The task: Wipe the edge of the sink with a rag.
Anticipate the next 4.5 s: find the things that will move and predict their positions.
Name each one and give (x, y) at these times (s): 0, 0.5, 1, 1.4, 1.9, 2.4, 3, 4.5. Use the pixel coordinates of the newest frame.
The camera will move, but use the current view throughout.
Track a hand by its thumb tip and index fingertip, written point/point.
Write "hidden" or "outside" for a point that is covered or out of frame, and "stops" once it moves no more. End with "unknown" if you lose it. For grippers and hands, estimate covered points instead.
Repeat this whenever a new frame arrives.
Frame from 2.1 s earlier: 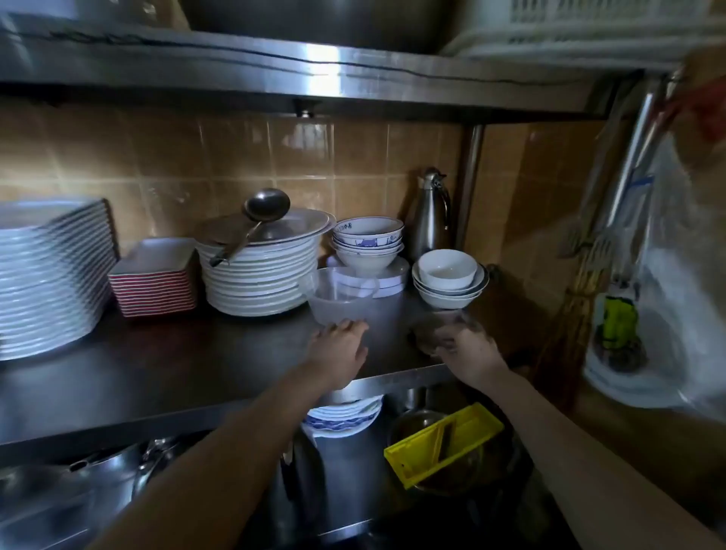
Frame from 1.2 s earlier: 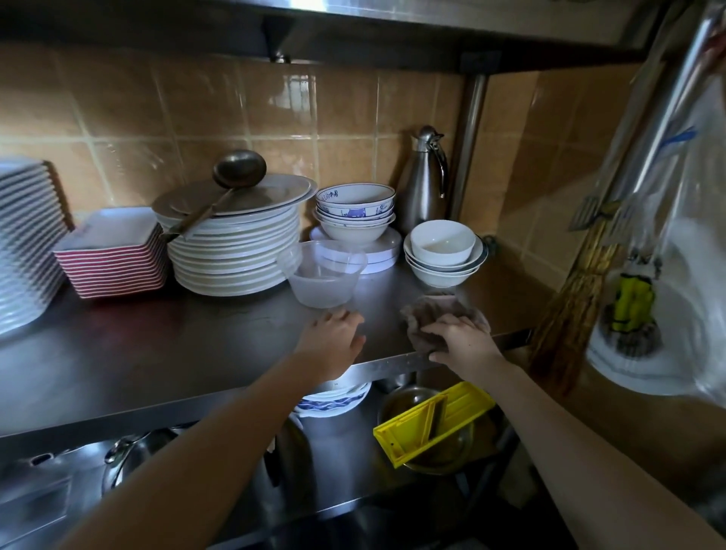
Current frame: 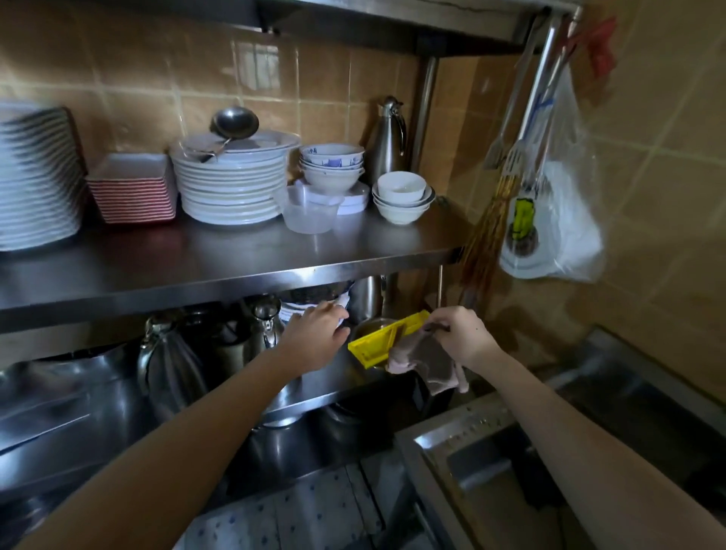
brownish-grey rag: (427, 357) (416, 434) (431, 451) (426, 450) (415, 440) (437, 420) (453, 410) (504, 398)
left hand: (346, 326)/(344, 313) (341, 413)/(342, 395) (361, 436)/(357, 429) (387, 462)/(381, 451) (399, 464)/(397, 449) (407, 453)/(405, 436) (420, 454)/(412, 427) (442, 431)/(437, 409)
right hand: (443, 331)/(421, 331) (442, 405)/(420, 396) (470, 464)/(451, 451) (444, 466)/(429, 455) (430, 464)/(418, 446) (449, 438)/(444, 424) (457, 425)/(451, 412) (513, 408)/(504, 391)

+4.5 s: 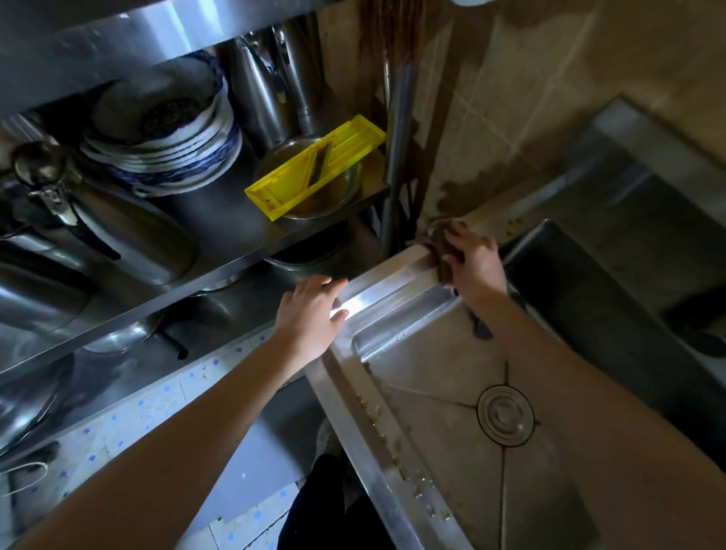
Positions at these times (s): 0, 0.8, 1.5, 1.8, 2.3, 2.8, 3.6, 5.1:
brownish-grey rag: (444, 242) (498, 208) (520, 192) (523, 188) (540, 178) (562, 189) (638, 255) (545, 192)
left hand: (346, 307)/(342, 276) (414, 267)/(409, 236) (454, 231)/(458, 207) (463, 230)/(471, 204) (480, 227)/(490, 203) (482, 214)/(500, 201) (515, 225)/(532, 206) (470, 224)/(483, 206)
right hand: (453, 255)/(445, 231) (501, 227)/(502, 202) (526, 209)/(525, 186) (523, 206)/(525, 188) (544, 209)/(540, 180) (580, 222)/(570, 200) (653, 298)/(649, 263) (548, 224)/(538, 203)

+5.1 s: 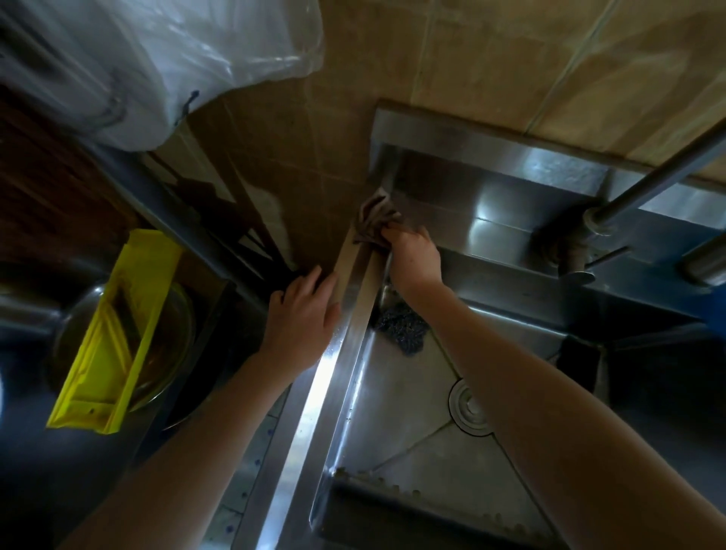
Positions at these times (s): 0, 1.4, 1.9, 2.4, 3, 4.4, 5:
brownish-grey rag: (378, 219) (316, 404) (302, 542) outside outside outside outside
left hand: (336, 303)/(334, 272) (275, 502)/(258, 454) outside/(245, 519) outside/(264, 532) outside/(294, 525) outside outside
right hand: (401, 247)/(379, 230) (362, 430)/(320, 417) (332, 530)/(309, 523) outside outside outside outside

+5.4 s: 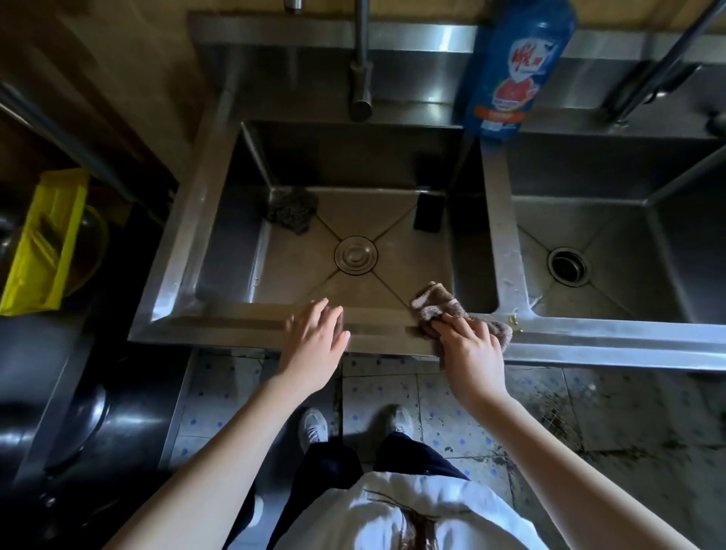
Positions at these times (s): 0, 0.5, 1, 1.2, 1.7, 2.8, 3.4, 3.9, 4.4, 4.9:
brownish-grey rag: (447, 313) (449, 316) (462, 316) (409, 313) (299, 308) (353, 305) (447, 309) (497, 311) (493, 305) (500, 251)
left hand: (346, 330)/(338, 307) (374, 329)/(361, 306) (362, 330)/(349, 303) (326, 328)/(314, 303) (235, 335)/(232, 305) (281, 327)/(274, 306) (375, 330)/(362, 308) (415, 332)/(399, 306) (429, 327)/(409, 303) (431, 313)/(407, 301)
right hand: (446, 349)/(436, 323) (453, 348)/(439, 324) (464, 347)/(448, 323) (412, 345)/(396, 320) (299, 337)/(286, 318) (359, 340)/(343, 321) (454, 340)/(437, 321) (506, 342)/(487, 323) (510, 327)/(490, 315) (515, 267)/(495, 266)

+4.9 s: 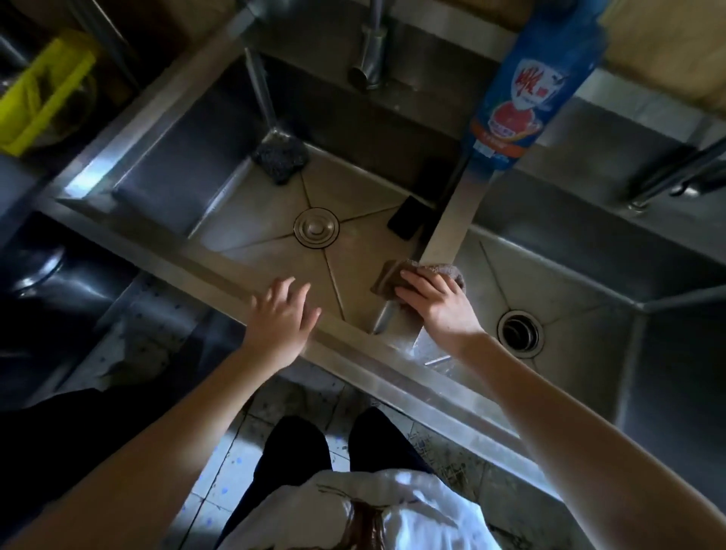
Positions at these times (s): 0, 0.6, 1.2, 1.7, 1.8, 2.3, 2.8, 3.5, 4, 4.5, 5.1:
brownish-grey rag: (413, 279) (446, 195) (442, 204) (440, 221) (434, 241) (433, 228) (380, 319) (311, 294) (269, 273) (351, 313) (371, 316)
left hand: (314, 308)/(303, 287) (360, 307)/(345, 284) (415, 301)/(398, 305) (395, 300)/(389, 286) (374, 301)/(371, 287) (316, 313)/(316, 300) (285, 325)/(284, 312) (232, 325)/(237, 310) (217, 318)/(220, 305) (250, 308)/(254, 294) (294, 327)/(290, 306)
right hand: (416, 301)/(404, 292) (452, 209)/(441, 198) (458, 218)/(439, 206) (449, 240)/(431, 230) (441, 263)/(421, 251) (444, 245)/(429, 233) (386, 346)/(366, 323) (312, 318)/(300, 301) (270, 295)/(260, 278) (370, 350)/(356, 330) (383, 307)/(363, 313)

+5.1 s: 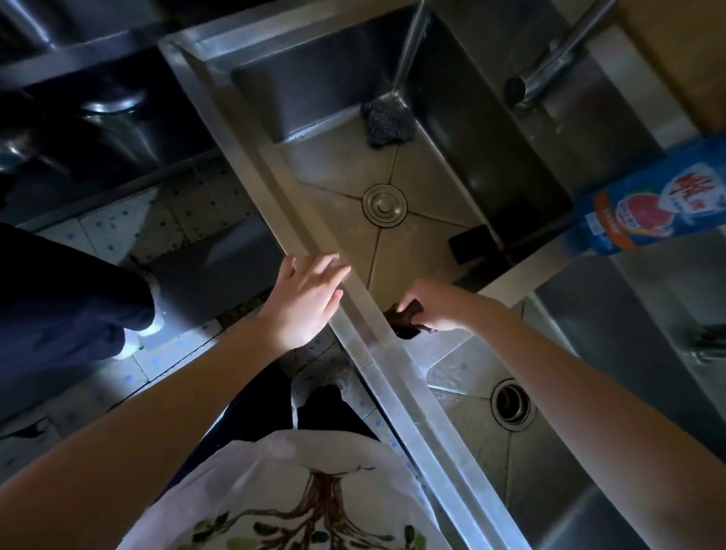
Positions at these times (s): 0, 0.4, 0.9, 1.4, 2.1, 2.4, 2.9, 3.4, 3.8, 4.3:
brownish-grey rag: (404, 318) (436, 301) (451, 290) (461, 284) (409, 315) (461, 278) (435, 294) (459, 279) (484, 263) (410, 308)
left hand: (334, 289)/(340, 268) (346, 295)/(350, 277) (343, 284)/(341, 271) (341, 283)/(338, 271) (346, 273)/(340, 263) (342, 272)/(338, 261) (343, 271)/(337, 259) (344, 270)/(338, 259) (345, 269)/(339, 260) (332, 253)/(329, 245)
right hand: (420, 315)/(397, 310) (435, 303)/(448, 305) (451, 296)/(453, 293) (461, 283)/(467, 281) (413, 317)/(402, 321) (464, 278)/(469, 277) (452, 290)/(445, 290) (469, 278)/(471, 277) (484, 263)/(493, 261) (430, 301)/(427, 302)

